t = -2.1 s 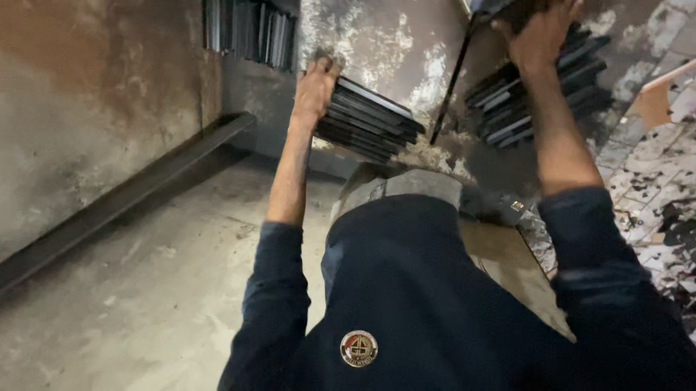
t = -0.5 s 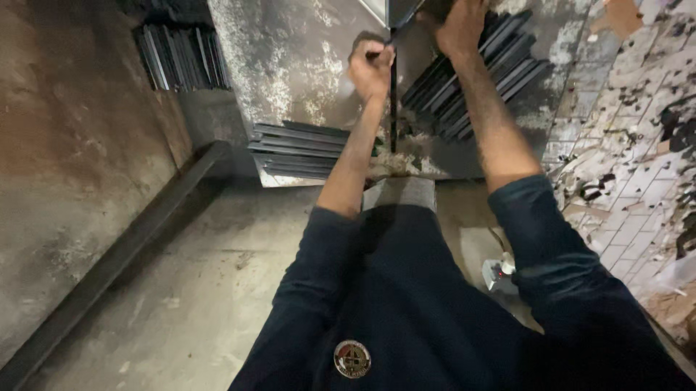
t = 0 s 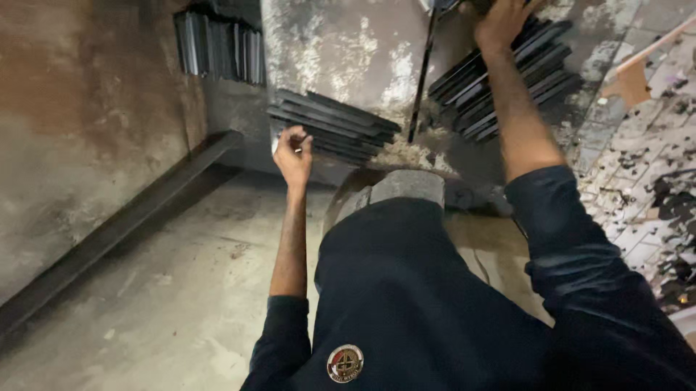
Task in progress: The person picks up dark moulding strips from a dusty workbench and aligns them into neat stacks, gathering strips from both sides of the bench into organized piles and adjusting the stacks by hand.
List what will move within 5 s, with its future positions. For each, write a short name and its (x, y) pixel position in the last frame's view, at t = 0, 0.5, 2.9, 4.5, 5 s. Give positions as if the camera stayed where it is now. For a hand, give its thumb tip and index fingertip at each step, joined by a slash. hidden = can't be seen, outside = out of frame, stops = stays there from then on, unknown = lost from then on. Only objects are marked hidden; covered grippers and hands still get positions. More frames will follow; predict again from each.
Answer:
left hand: (310, 132)/(301, 125) (318, 127)/(323, 103) (295, 114)/(303, 87) (339, 141)/(334, 140) (305, 130)/(306, 101)

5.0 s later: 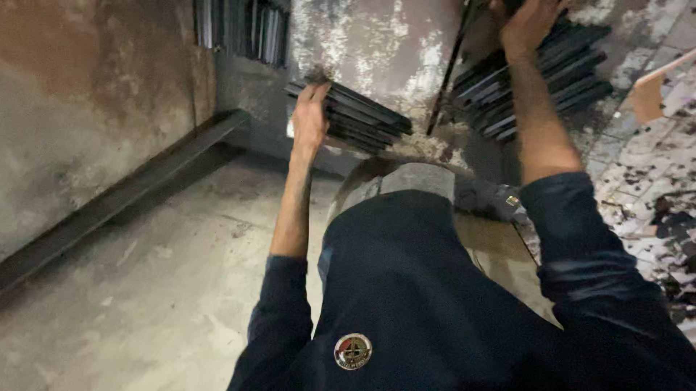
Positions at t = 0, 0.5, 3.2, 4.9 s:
left hand: (324, 113)/(328, 84) (326, 131)/(331, 106) (312, 98)/(325, 84) (390, 95)/(383, 95)

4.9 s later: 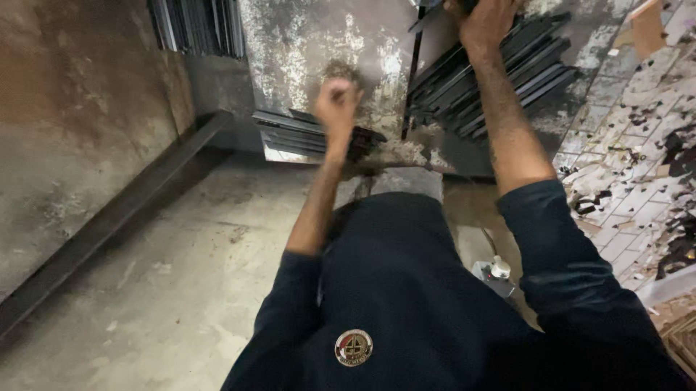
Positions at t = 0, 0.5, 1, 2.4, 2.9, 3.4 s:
left hand: (357, 72)/(350, 73) (290, 105)/(285, 84) (301, 107)/(306, 91) (392, 29)/(381, 38) (285, 97)/(277, 83) (265, 105)/(272, 93)

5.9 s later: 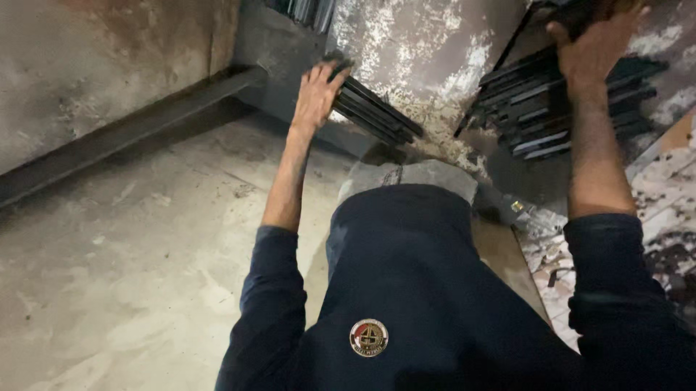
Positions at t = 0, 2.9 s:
left hand: (339, 91)/(351, 71) (334, 78)/(344, 65)

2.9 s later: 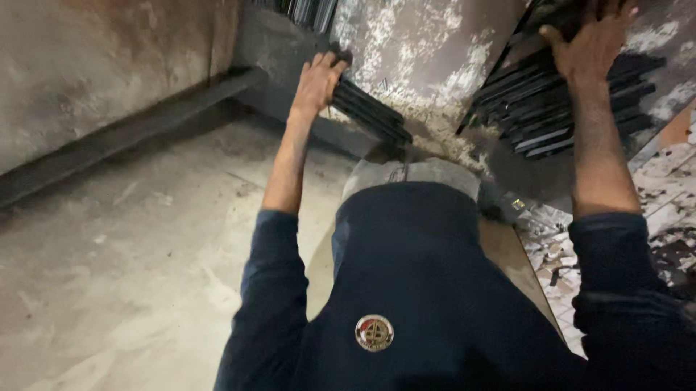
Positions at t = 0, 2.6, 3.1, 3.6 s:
dark moulding strip: hidden hidden (377, 120) (447, 86)
left hand: (334, 77)/(343, 64) (347, 85)/(351, 65) (338, 97)/(347, 84) (393, 95)/(393, 82)

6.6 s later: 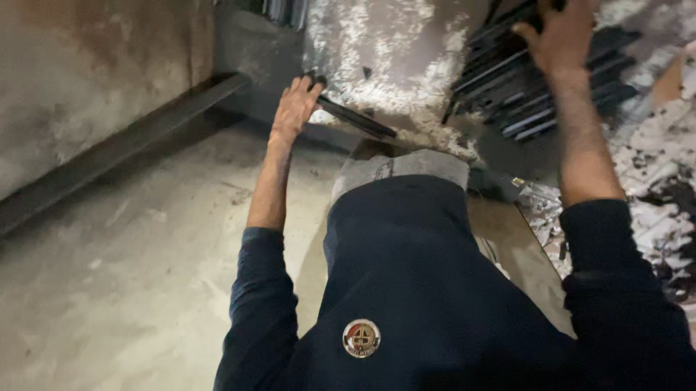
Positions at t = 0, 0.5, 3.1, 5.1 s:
dark moulding strip: (353, 115) (408, 67) (516, 11) hidden
dark moulding strip: (348, 122) (348, 122) (378, 67) hidden
left hand: (321, 104)/(324, 84) (369, 96)/(364, 86) (328, 88)/(330, 77) (341, 89)/(337, 85)

